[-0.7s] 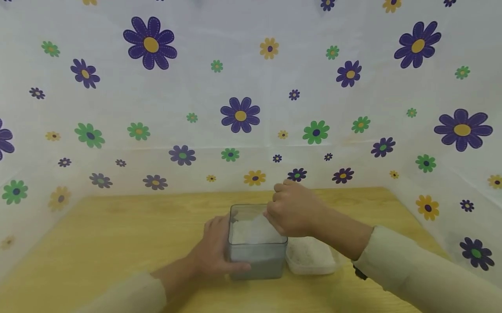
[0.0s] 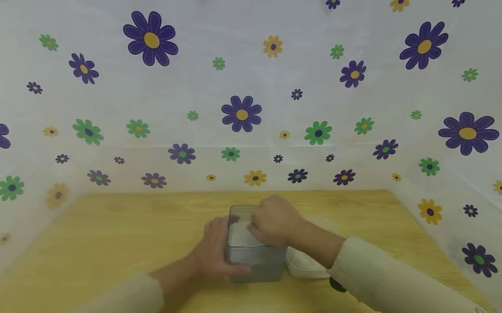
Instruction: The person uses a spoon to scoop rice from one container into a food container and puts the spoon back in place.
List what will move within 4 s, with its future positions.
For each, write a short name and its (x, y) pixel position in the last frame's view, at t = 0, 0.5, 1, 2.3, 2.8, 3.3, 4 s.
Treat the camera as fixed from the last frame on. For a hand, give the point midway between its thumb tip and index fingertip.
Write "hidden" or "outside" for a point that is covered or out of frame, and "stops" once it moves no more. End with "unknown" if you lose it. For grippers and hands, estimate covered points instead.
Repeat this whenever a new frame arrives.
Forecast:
translucent plastic scoop: (251, 235) (249, 235) (248, 235) (251, 232) (253, 230) (261, 226) (269, 217)
right hand: (251, 222) (250, 221) (250, 222) (256, 217) (260, 215) (271, 216) (285, 206)

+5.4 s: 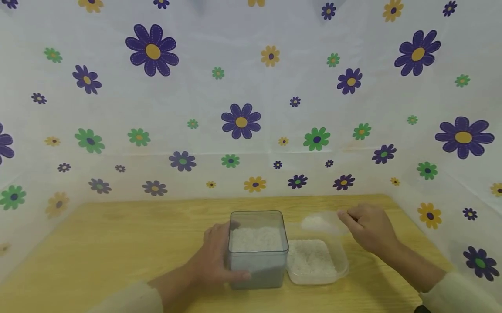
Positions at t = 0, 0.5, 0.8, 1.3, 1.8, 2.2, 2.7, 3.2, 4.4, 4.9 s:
translucent plastic scoop: (323, 223) (318, 240) (316, 243) (317, 245) (324, 242) (315, 217) (281, 211) (262, 232) (247, 239) (254, 237)
right hand: (335, 218) (326, 231) (322, 231) (324, 232) (329, 227) (326, 209) (295, 199) (260, 210) (243, 223) (249, 222)

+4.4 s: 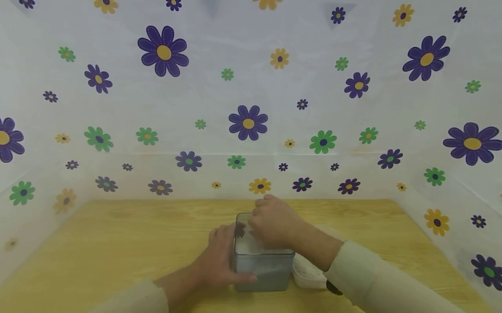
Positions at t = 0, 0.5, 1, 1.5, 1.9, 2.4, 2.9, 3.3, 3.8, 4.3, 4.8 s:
translucent plastic scoop: (253, 240) (259, 238) (264, 237) (265, 231) (274, 216) (313, 210) (338, 220) (348, 234) (351, 237) (335, 211) (298, 204)
right hand: (248, 224) (255, 223) (263, 225) (275, 215) (289, 205) (325, 202) (348, 212) (355, 222) (356, 224) (342, 206) (308, 196)

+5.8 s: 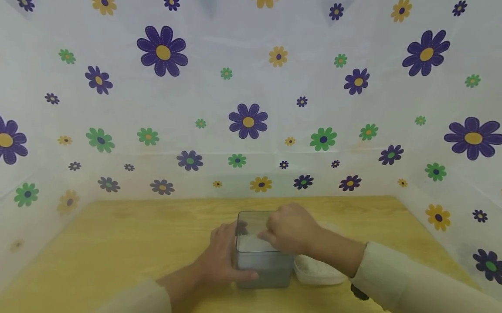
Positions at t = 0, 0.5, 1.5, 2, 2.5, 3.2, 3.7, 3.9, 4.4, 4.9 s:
translucent plastic scoop: (256, 243) (254, 243) (257, 240) (261, 235) (270, 221) (320, 205) (352, 229) (358, 242) (363, 246) (334, 216)
right hand: (261, 231) (261, 231) (262, 232) (271, 225) (287, 213) (335, 202) (363, 223) (365, 231) (366, 232) (347, 209)

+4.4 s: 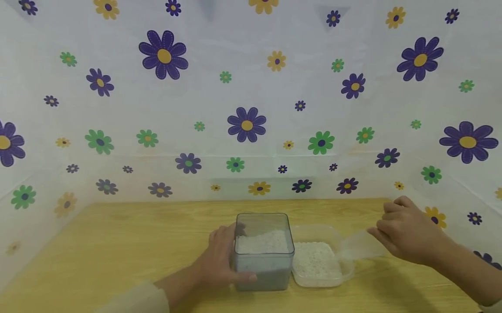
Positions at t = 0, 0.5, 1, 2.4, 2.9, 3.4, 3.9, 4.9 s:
translucent plastic scoop: (360, 246) (332, 216) (289, 213) (253, 240) (253, 242) (252, 243) (252, 239) (258, 232)
right hand: (363, 232) (344, 209) (300, 203) (249, 227) (252, 228) (250, 228) (255, 224) (269, 220)

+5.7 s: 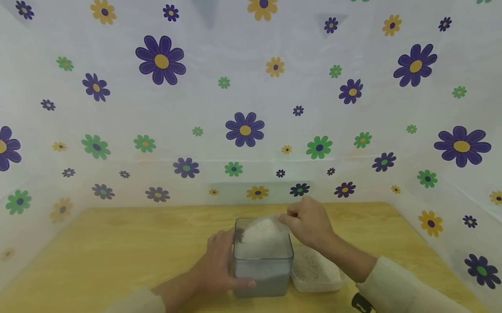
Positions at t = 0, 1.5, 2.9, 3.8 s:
translucent plastic scoop: (263, 230) (328, 229) (327, 249) (286, 225)
right hand: (278, 218) (337, 221) (335, 235) (299, 213)

